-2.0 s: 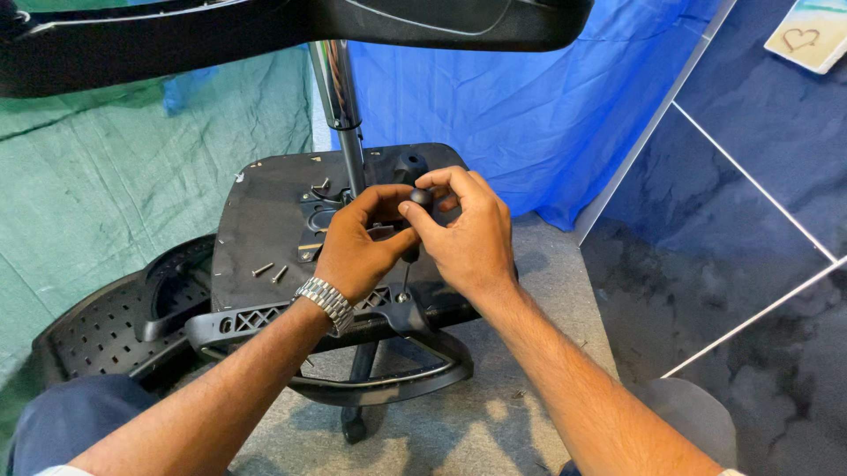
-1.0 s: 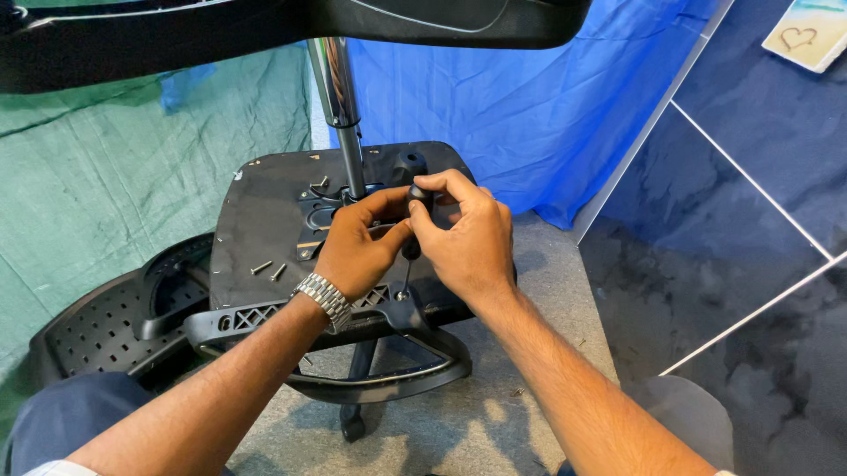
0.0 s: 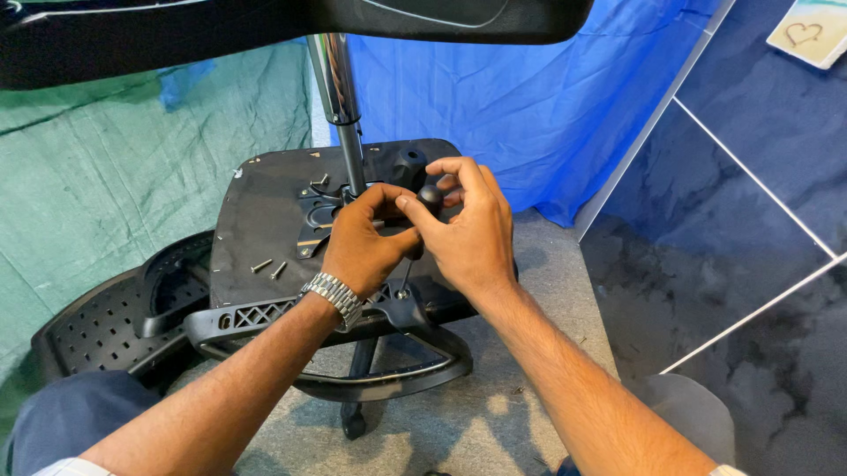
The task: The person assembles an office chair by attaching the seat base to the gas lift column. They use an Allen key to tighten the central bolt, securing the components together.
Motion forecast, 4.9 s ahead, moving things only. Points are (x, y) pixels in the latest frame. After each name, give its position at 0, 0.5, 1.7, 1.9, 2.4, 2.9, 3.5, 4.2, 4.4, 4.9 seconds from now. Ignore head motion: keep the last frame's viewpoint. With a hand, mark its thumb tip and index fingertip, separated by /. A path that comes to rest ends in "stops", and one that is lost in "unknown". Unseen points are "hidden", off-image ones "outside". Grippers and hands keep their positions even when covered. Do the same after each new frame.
left hand: (423, 228)/(413, 205) (422, 223)/(423, 199) (418, 221)/(389, 167) (421, 225)/(418, 194) (424, 225)/(413, 188) (420, 223)/(415, 199) (403, 218)/(408, 178) (409, 217)/(410, 192) (411, 221)/(409, 197) (410, 221)/(402, 196)
right hand: (403, 199)/(433, 169) (410, 201)/(424, 160) (417, 199)/(433, 168) (424, 201)/(429, 166) (415, 202)/(424, 181) (402, 205)/(424, 178) (410, 201)/(409, 171) (401, 196)/(407, 175) stops

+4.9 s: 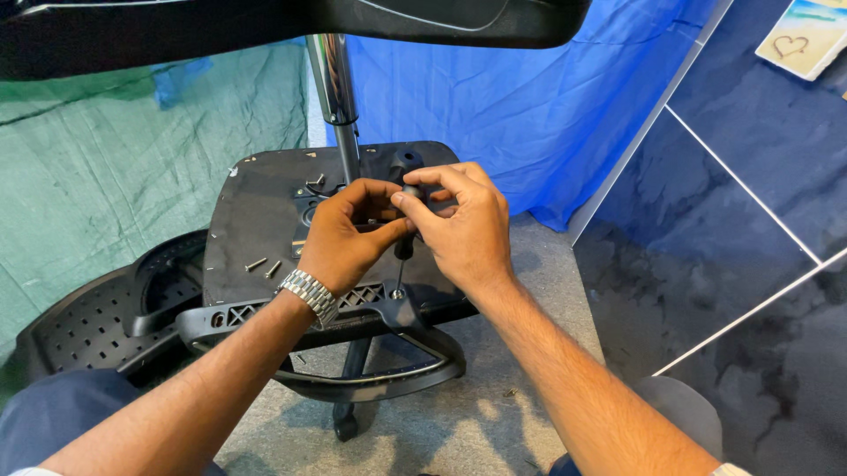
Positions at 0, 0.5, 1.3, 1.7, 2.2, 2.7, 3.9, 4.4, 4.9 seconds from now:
left hand: (410, 221)/(402, 196) (408, 216)/(405, 190) (412, 221)/(408, 195) (407, 219)/(410, 186) (414, 222)/(409, 183) (411, 224)/(411, 195) (408, 231)/(408, 169) (412, 225)/(405, 203) (412, 234)/(411, 203)
right hand: (400, 195)/(410, 178) (394, 195)/(407, 171) (398, 202)/(426, 154) (411, 198)/(412, 168) (403, 198)/(430, 165) (403, 202)/(414, 161) (407, 199)/(409, 174) (400, 209)/(417, 171) (409, 204)/(405, 177)

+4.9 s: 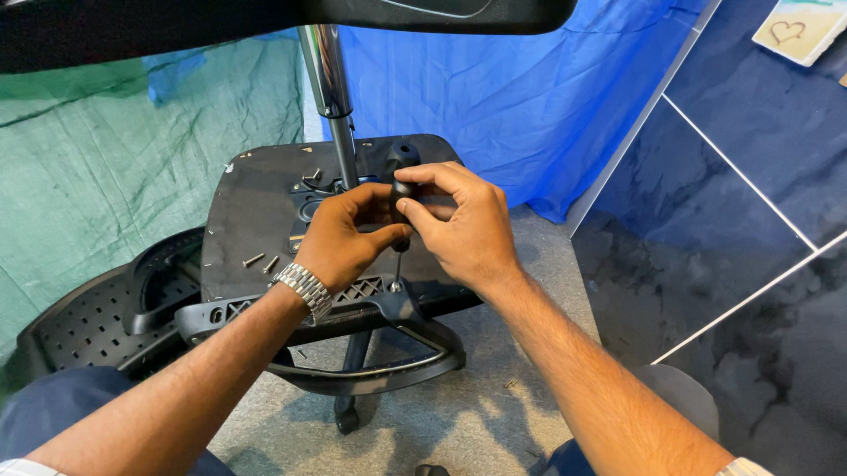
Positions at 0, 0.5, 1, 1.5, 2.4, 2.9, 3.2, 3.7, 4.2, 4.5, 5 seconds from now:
left hand: (406, 231)/(405, 201) (408, 229)/(403, 201) (408, 230)/(395, 202) (399, 229)/(403, 187) (402, 221)/(395, 182) (401, 225)/(398, 185) (404, 226)/(397, 198) (405, 222)/(407, 191) (405, 226)/(407, 187) (407, 225)/(396, 203) (404, 227)/(403, 199)
right hand: (403, 202)/(398, 174) (407, 200)/(397, 171) (404, 202)/(392, 172) (401, 202)/(396, 172) (394, 201)/(399, 173) (395, 204)/(396, 168) (401, 202)/(398, 173) (408, 201)/(401, 171) (401, 203)/(400, 169) (394, 207)/(399, 178) (392, 221)/(399, 172)

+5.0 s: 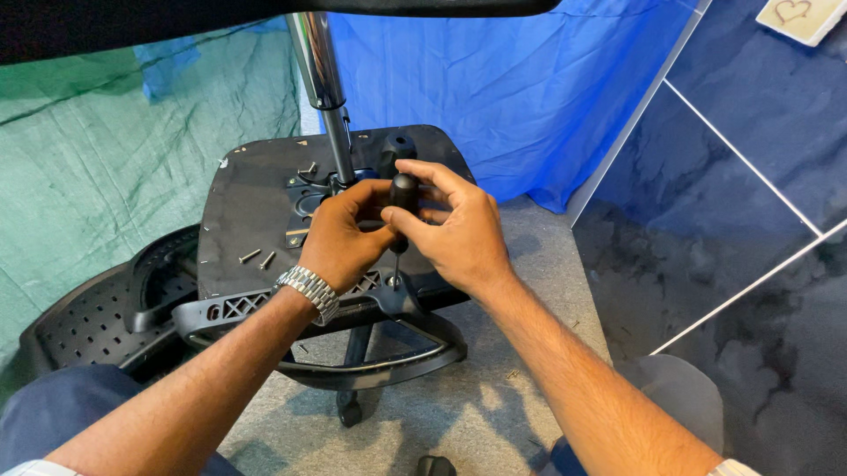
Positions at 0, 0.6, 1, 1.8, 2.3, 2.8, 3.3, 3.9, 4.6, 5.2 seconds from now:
black-handled screwdriver: (400, 226) (409, 226) (413, 226) (413, 224) (406, 227) (426, 238) (402, 285) (386, 296) (282, 285) (202, 290)
black plastic loop armrest: (327, 328) (327, 328) (327, 328) (327, 328) (327, 328) (328, 342) (330, 344) (313, 348) (152, 328) (42, 314)
silver bolt: (393, 280) (395, 281) (392, 280) hidden hidden (306, 249) stops
left hand: (403, 221)/(402, 192) (389, 284)/(392, 273) (389, 278)/(388, 273) (295, 242)/(296, 237) (293, 262)/(294, 247) (276, 299)/(262, 272) (286, 338)/(264, 297) (254, 339)/(233, 300) (106, 358)/(87, 310) (23, 353)/(15, 320)
right hand: (391, 215)/(397, 165) (405, 216)/(413, 161) (414, 214)/(424, 164) (412, 211)/(420, 160) (409, 214)/(432, 160) (400, 215)/(415, 215) (371, 309)/(397, 269) (370, 326)/(397, 276) (266, 313)/(274, 293) (189, 313)/(203, 290)

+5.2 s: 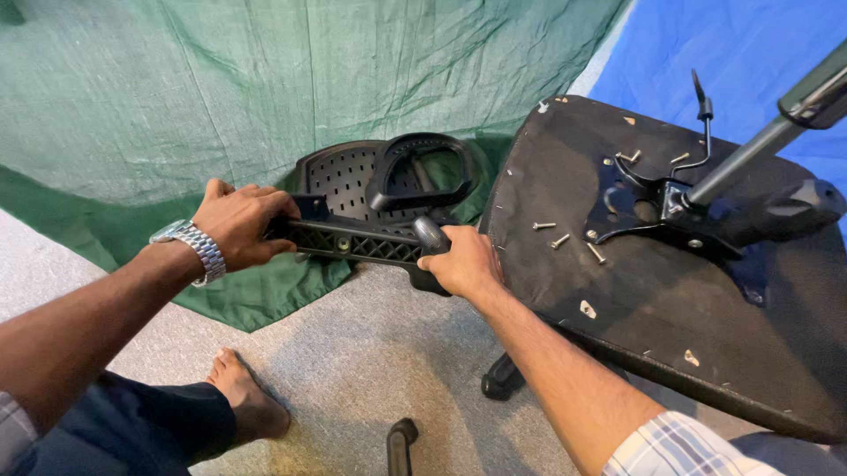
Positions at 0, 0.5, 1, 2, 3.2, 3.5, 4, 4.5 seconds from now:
black-handled screwdriver: (437, 246) (402, 223) (335, 254) (314, 241) (361, 243) (435, 241) (688, 245) (806, 304)
black plastic loop armrest: (357, 243) (321, 226) (295, 200) (198, 235) (211, 304) stops
black chair seat with gas lift column and base: (678, 245) (678, 245) (678, 245) (678, 245) (678, 245) (678, 245) (678, 245) (658, 298)
left hand: (290, 253)/(289, 220) (277, 257)/(266, 229) (253, 242)/(242, 218) (259, 285)/(244, 263) (323, 256)/(305, 240) (387, 218)/(376, 199) (589, 246)/(579, 226) (596, 286)/(586, 259)
right hand: (422, 265)/(434, 245) (397, 239)/(405, 218) (298, 255)/(311, 233) (294, 223)/(302, 222) (343, 239)/(357, 227) (416, 224)/(427, 224) (690, 229)/(694, 229) (824, 282)/outside

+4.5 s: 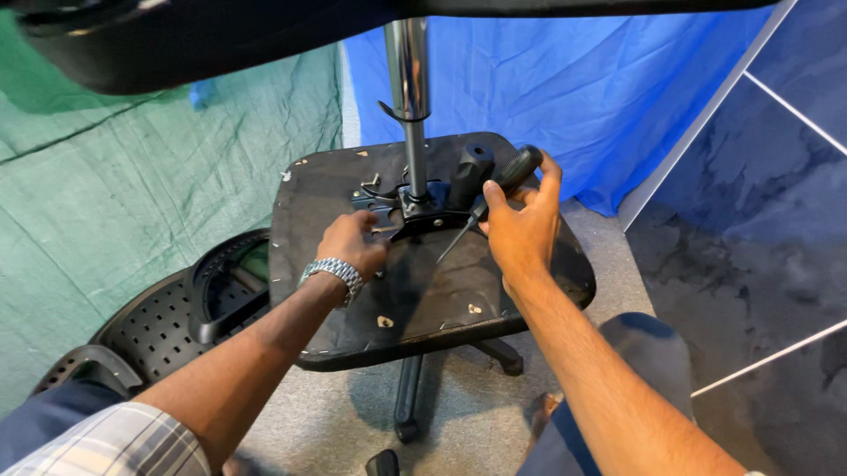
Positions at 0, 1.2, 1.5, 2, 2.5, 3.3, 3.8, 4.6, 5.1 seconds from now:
black-handled screwdriver: (488, 205) (458, 196) (454, 198) (453, 200) (452, 194) (442, 195) (435, 188) (425, 181) (426, 179)
silver bolt: (379, 255) (379, 255) (379, 255) (379, 255) (379, 255) (379, 255) (379, 255) (379, 255) (399, 268)
black chair seat with gas lift column and base: (423, 235) (384, 215) (381, 216) (375, 218) (366, 218) (357, 216) (352, 221) stops
left hand: (382, 241)/(374, 222) (358, 221)/(342, 221) (368, 226)/(352, 223) (380, 225)/(367, 218) (395, 226)/(387, 223) (413, 222)/(408, 218) (441, 206)/(430, 176) (417, 201)/(425, 167) (387, 267)/(394, 261)
right hand: (487, 186)/(532, 154) (459, 177)/(500, 145) (455, 180)/(498, 148) (455, 179)/(498, 148) (452, 177)/(494, 143) (441, 168)/(481, 130) (430, 163)/(460, 131) (419, 145)/(438, 106) (425, 142)/(451, 104)

